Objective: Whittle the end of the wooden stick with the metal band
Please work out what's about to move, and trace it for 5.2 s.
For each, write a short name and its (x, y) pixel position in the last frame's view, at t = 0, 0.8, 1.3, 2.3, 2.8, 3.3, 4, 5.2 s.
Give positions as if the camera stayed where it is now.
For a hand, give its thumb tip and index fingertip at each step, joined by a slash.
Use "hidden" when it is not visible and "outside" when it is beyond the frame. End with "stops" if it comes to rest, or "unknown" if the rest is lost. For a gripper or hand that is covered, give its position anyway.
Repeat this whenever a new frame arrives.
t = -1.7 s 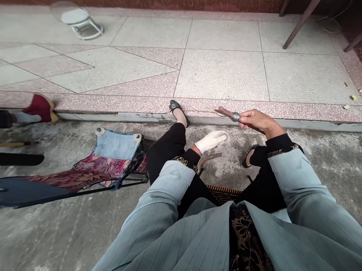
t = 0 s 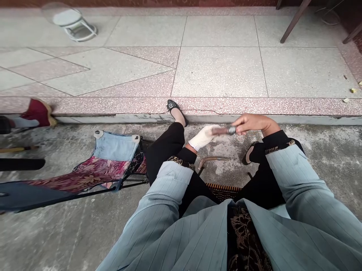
wooden stick with metal band: (232, 130) (233, 142) (231, 116) (230, 115) (233, 129) (227, 127) (228, 124) (233, 134)
curved brown wooden piece: (211, 158) (211, 159) (212, 158) (210, 158) (211, 159) (209, 158) (209, 156) (208, 150)
left hand: (223, 132)/(223, 136) (227, 141)/(226, 144) (229, 137)/(228, 143) (231, 138)/(230, 144) (229, 142)/(226, 145) (226, 133)/(226, 139) (228, 134)/(228, 139) (224, 134)/(223, 138)
right hand: (235, 133)/(232, 136) (234, 144)/(240, 144) (232, 119)/(234, 123) (232, 119)/(236, 123) (236, 131)/(240, 133) (229, 129)/(231, 133) (231, 128)/(232, 132) (235, 137)/(238, 138)

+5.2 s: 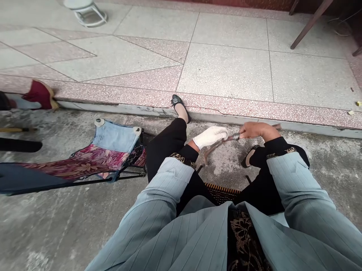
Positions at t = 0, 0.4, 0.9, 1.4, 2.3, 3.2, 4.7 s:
wooden stick with metal band: (236, 136) (238, 114) (234, 146) (235, 118) (237, 116) (236, 117) (233, 140)
curved brown wooden piece: (210, 150) (211, 150) (209, 152) (204, 154) (209, 152) stops
left hand: (228, 135)/(227, 139) (231, 136)/(228, 142) (230, 138)/(228, 142) (233, 138)/(230, 143) (230, 136)/(226, 141) (232, 140)/(229, 146) (229, 135)/(227, 138)
right hand: (239, 139)/(242, 140) (240, 119)/(240, 123) (239, 147)/(238, 148) (236, 123)/(239, 126) (238, 121)/(240, 125) (238, 121)/(240, 123) (238, 142)/(237, 143)

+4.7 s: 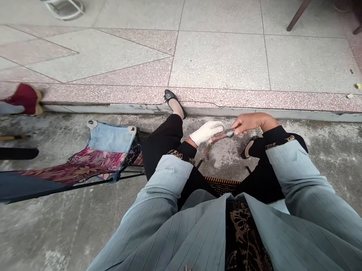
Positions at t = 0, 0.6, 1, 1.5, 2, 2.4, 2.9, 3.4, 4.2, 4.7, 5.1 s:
wooden stick with metal band: (230, 132) (230, 115) (229, 136) (233, 100) (232, 135) (232, 102) (231, 134) (231, 105) (228, 116) (233, 122) (228, 125)
curved brown wooden piece: (208, 148) (216, 147) (215, 150) (212, 152) (215, 151) (213, 149) (214, 149) (221, 145) stops
right hand: (235, 134)/(234, 135) (233, 119)/(235, 121) (233, 137)/(234, 139) (231, 104)/(234, 108) (236, 135)/(236, 137) (232, 107)/(235, 111) (236, 136)/(235, 137) (230, 109)/(233, 112) (231, 120)/(229, 122) (236, 125)/(238, 126) (232, 129)/(228, 130)

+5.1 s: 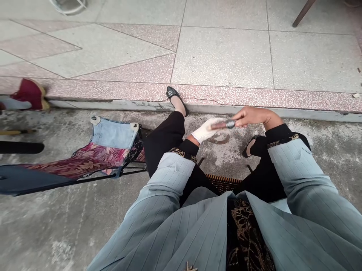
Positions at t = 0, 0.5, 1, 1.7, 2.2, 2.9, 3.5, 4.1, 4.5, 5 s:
wooden stick with metal band: (231, 123) (235, 118) (232, 133) (234, 114) (232, 122) (233, 127) (232, 109) (231, 118) (230, 109) (232, 133)
curved brown wooden piece: (222, 142) (224, 135) (222, 136) (217, 143) (215, 144) (215, 145) (215, 144) (215, 144) (219, 143) (223, 144)
left hand: (227, 122)/(224, 127) (229, 129)/(227, 134) (227, 124)/(224, 127) (229, 129)/(226, 134) (226, 125)/(224, 128) (224, 126)/(223, 130) (227, 126)/(225, 132) (225, 123)/(223, 128) (227, 128)/(225, 133) (225, 128)/(226, 130)
right hand: (235, 127)/(230, 128) (238, 120)/(240, 121) (236, 135)/(236, 137) (237, 117)/(239, 118) (236, 126)/(232, 127) (236, 130)/(239, 130) (232, 113)/(232, 109) (233, 122)/(226, 122) (228, 112)/(234, 117) (236, 137)/(236, 138)

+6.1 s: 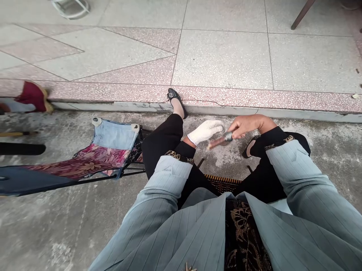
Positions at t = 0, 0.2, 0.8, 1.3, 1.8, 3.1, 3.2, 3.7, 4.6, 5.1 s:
wooden stick with metal band: (228, 136) (235, 101) (233, 139) (234, 104) (231, 138) (233, 120) (234, 107) (235, 124) (235, 108) (232, 130)
curved brown wooden piece: (223, 144) (222, 144) (213, 149) (218, 148) (211, 151) (221, 142) (223, 141) (225, 150) (225, 149) (223, 145)
left hand: (223, 127)/(224, 131) (227, 128)/(225, 133) (224, 129)/(222, 132) (227, 131)/(225, 136) (225, 130)/(224, 134) (226, 127)/(225, 131) (231, 131)/(229, 137) (232, 135)/(225, 140) (232, 137)/(227, 140) (226, 122)/(223, 132)
right hand: (233, 138)/(232, 140) (235, 105)/(234, 110) (236, 141)/(241, 141) (232, 107)/(235, 112) (234, 140)/(237, 141) (235, 124)/(234, 127) (235, 109)/(238, 115) (235, 128)/(242, 127) (234, 113)/(240, 115) (235, 133)/(235, 134)

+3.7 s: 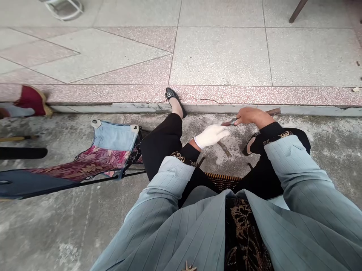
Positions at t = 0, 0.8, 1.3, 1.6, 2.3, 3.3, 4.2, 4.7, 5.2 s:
wooden stick with metal band: (234, 122) (234, 106) (231, 127) (233, 97) (232, 128) (232, 106) (232, 131) (231, 105) (232, 136)
curved brown wooden piece: (224, 148) (225, 147) (222, 143) (221, 138) (215, 141) (215, 144) (215, 147) (220, 146) (219, 148)
left hand: (230, 132)/(224, 138) (231, 134)/(227, 138) (224, 120)/(221, 130) (230, 127)/(227, 137) (225, 121)/(221, 131) (225, 121)/(223, 131) (226, 125)/(223, 133) (230, 131)/(225, 138) (225, 121)/(220, 130)
right hand: (234, 125)/(241, 124) (232, 111)/(239, 112) (234, 130)/(233, 132) (231, 98)/(234, 106) (233, 131)/(236, 132) (233, 109)/(236, 114) (237, 133)/(238, 134) (229, 108)/(235, 111) (235, 137)/(237, 137)

